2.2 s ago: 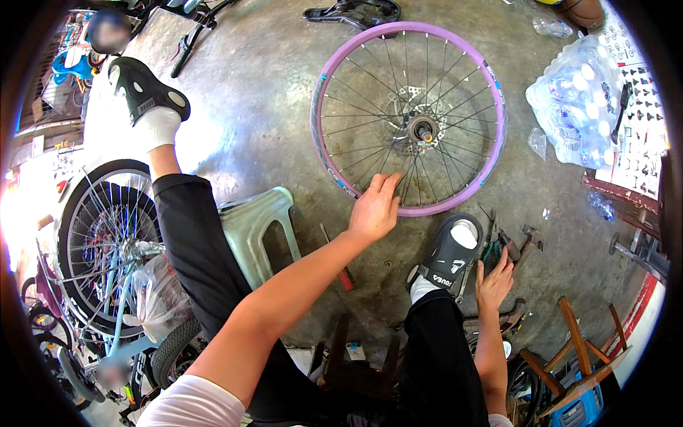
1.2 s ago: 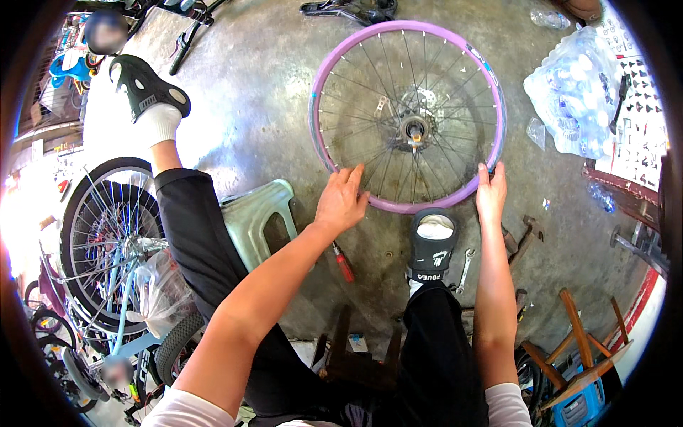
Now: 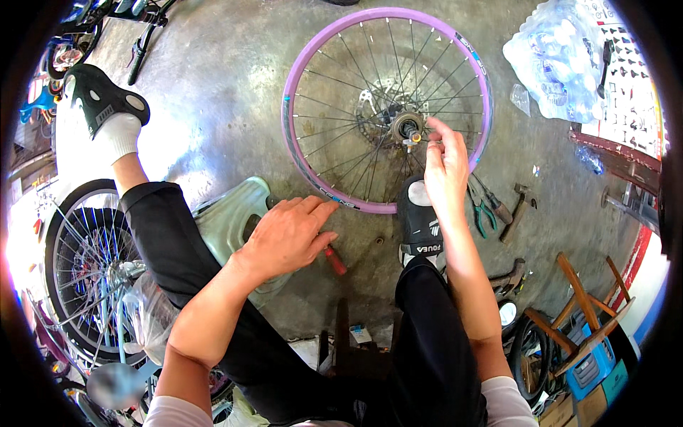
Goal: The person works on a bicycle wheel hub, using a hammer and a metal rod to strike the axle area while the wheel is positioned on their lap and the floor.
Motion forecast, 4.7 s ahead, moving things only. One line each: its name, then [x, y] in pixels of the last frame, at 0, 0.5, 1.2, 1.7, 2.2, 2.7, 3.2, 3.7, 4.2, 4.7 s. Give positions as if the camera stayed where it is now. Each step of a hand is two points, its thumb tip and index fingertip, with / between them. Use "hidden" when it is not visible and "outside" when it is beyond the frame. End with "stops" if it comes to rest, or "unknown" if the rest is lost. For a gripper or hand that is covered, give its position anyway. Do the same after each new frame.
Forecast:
left hand: [331, 235]/[333, 205] [329, 234]/[331, 204] [329, 231]/[330, 203] [331, 235]/[334, 206] [333, 241]/[336, 212] [335, 242]/[336, 213] [337, 246]/[338, 217] [341, 247]/[340, 221] [343, 251]/[342, 224] [343, 254]/[345, 228]
right hand: [433, 144]/[432, 124] [434, 153]/[428, 124] [443, 140]/[426, 112] [432, 120]/[412, 111] [439, 129]/[436, 109] [445, 126]/[434, 99] [434, 119]/[426, 96] [433, 112]/[429, 90] [457, 107]/[446, 95] [467, 111]/[449, 106]

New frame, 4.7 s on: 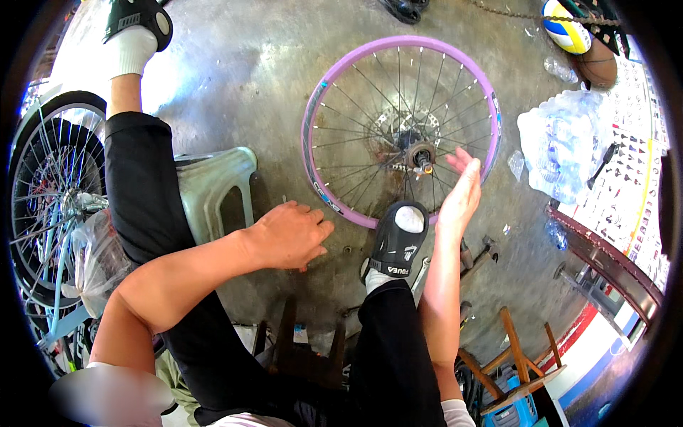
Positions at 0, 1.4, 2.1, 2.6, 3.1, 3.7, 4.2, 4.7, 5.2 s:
left hand: [317, 253]/[325, 229] [315, 252]/[321, 230] [303, 214]/[316, 190] [307, 216]/[317, 193] [309, 219]/[318, 195] [312, 223]/[322, 198] [313, 226]/[322, 202] [314, 229]/[324, 204] [314, 232]/[323, 209]
right hand: [477, 161]/[459, 150] [465, 144]/[456, 135] [420, 285]/[423, 282] [435, 261]/[439, 255] [452, 173]/[446, 159] [443, 154]/[435, 142] [451, 147]/[441, 139] [451, 152]/[442, 143] [444, 144]/[436, 130]

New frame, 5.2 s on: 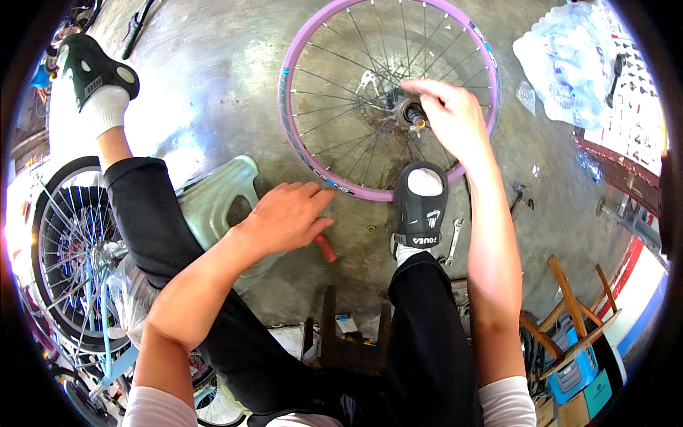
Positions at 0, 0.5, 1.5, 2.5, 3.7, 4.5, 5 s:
wooden-handled claw hammer: [515, 203] [515, 203] [515, 203] [515, 203] [417, 169] [260, 147] [271, 154]
brown-handled screwdriver (metal rod): [495, 201] [495, 201] [477, 181] [466, 189] [443, 220] [497, 163] [494, 156]
right hand: [435, 93]/[422, 81] [503, 193]/[500, 183] [466, 187]/[479, 178] [462, 190]/[468, 181] [414, 213]/[440, 211] [489, 140]/[494, 140] [485, 130]/[492, 132]

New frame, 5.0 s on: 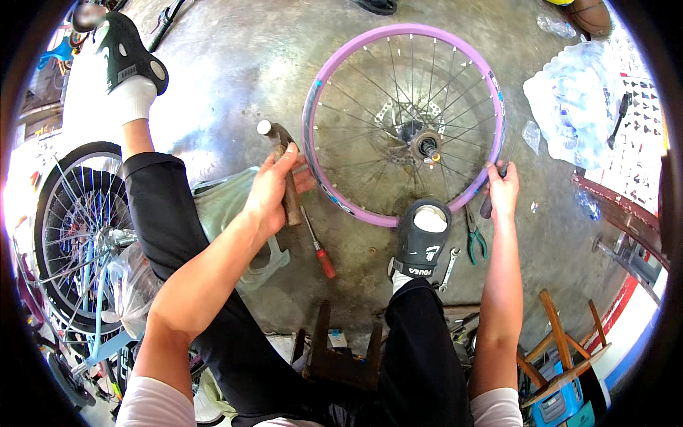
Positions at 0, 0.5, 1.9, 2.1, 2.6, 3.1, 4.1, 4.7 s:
wooden-handled claw hammer: [286, 171] [273, 157] [299, 202] [288, 185] [277, 171] [291, 178] [602, 77] [637, 82]
brown-handled screwdriver (metal rod): [494, 189] [492, 241] [424, 202] [507, 106] [488, 119] [496, 117] [492, 110] [483, 104]
left hand: [291, 144]/[291, 153] [280, 133]/[282, 132] [329, 202]/[326, 202] [315, 183]/[308, 184] [302, 166]/[295, 168] [318, 175]/[309, 177] [533, 89]/[558, 42] [545, 84]/[593, 45]
right hand: [488, 163]/[494, 166] [507, 219]/[495, 215] [393, 186]/[416, 177] [484, 75]/[490, 85] [501, 90]/[493, 104] [508, 88]/[502, 97] [475, 79]/[482, 92] [468, 75]/[476, 86]

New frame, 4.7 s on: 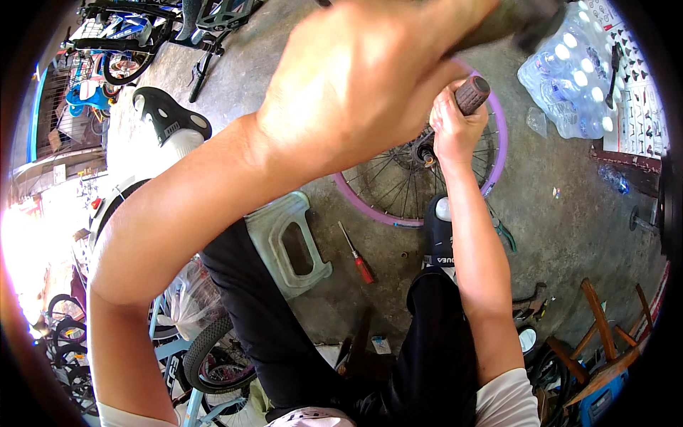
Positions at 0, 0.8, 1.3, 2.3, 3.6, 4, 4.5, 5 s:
wooden-handled claw hammer: [491, 26] [486, 18] [444, 45] [445, 70] [480, 0] outside [466, 19] [464, 10]
brown-handled screwdriver (metal rod): [461, 106] [469, 118] [466, 110] [470, 118] [459, 115] [456, 111] stops
left hand: [442, 77]/[478, 20] [440, 51]/outside [420, 79]/[436, 9] [404, 101]/[444, 46] [442, 63]/outside [435, 29]/outside [431, 50]/outside [426, 59]/outside
right hand: [441, 85]/[453, 92] [450, 94]/[459, 102] [443, 86]/[452, 93] [448, 95]/[455, 101] [432, 95]/[442, 106] [431, 92]/[441, 106] [426, 90]/[437, 102] [432, 87]/[441, 99]

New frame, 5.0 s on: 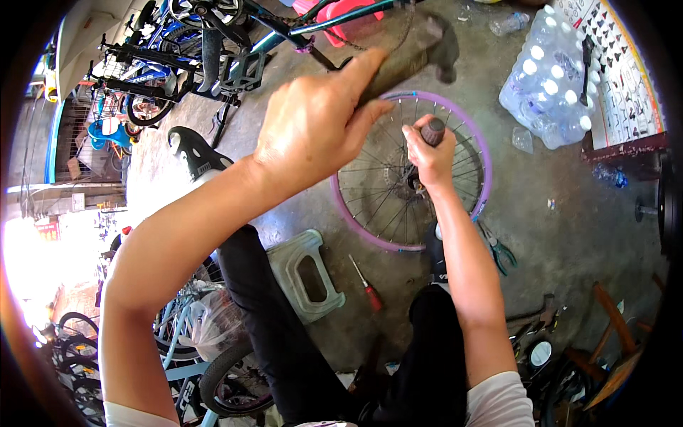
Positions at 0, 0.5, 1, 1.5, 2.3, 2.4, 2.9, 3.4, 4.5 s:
wooden-handled claw hammer: [402, 66] [384, 99] [321, 84] [243, 75] [324, 119] [327, 126] [312, 61] [349, 59] hidden
brown-handled screwdriver (metal rod): [429, 141] [425, 141] [409, 136] [438, 113] [428, 144] [428, 145] [424, 148] [421, 148] [421, 143]
left hand: [379, 111]/[381, 58] [362, 121]/[363, 84] [325, 15]/outside [256, 119]/[235, 66] [324, 153]/[311, 108] [326, 158]/[315, 112] [326, 87]/[322, 45] [345, 90]/[323, 63] [292, 2]/[280, 20]
right hand: [405, 127]/[415, 136] [396, 129]/[406, 134] [374, 129]/[384, 135] [410, 100]/[423, 112] [403, 135]/[414, 142] [402, 137]/[414, 144] [399, 138]/[410, 144] [394, 138]/[406, 146] [399, 130]/[409, 138]

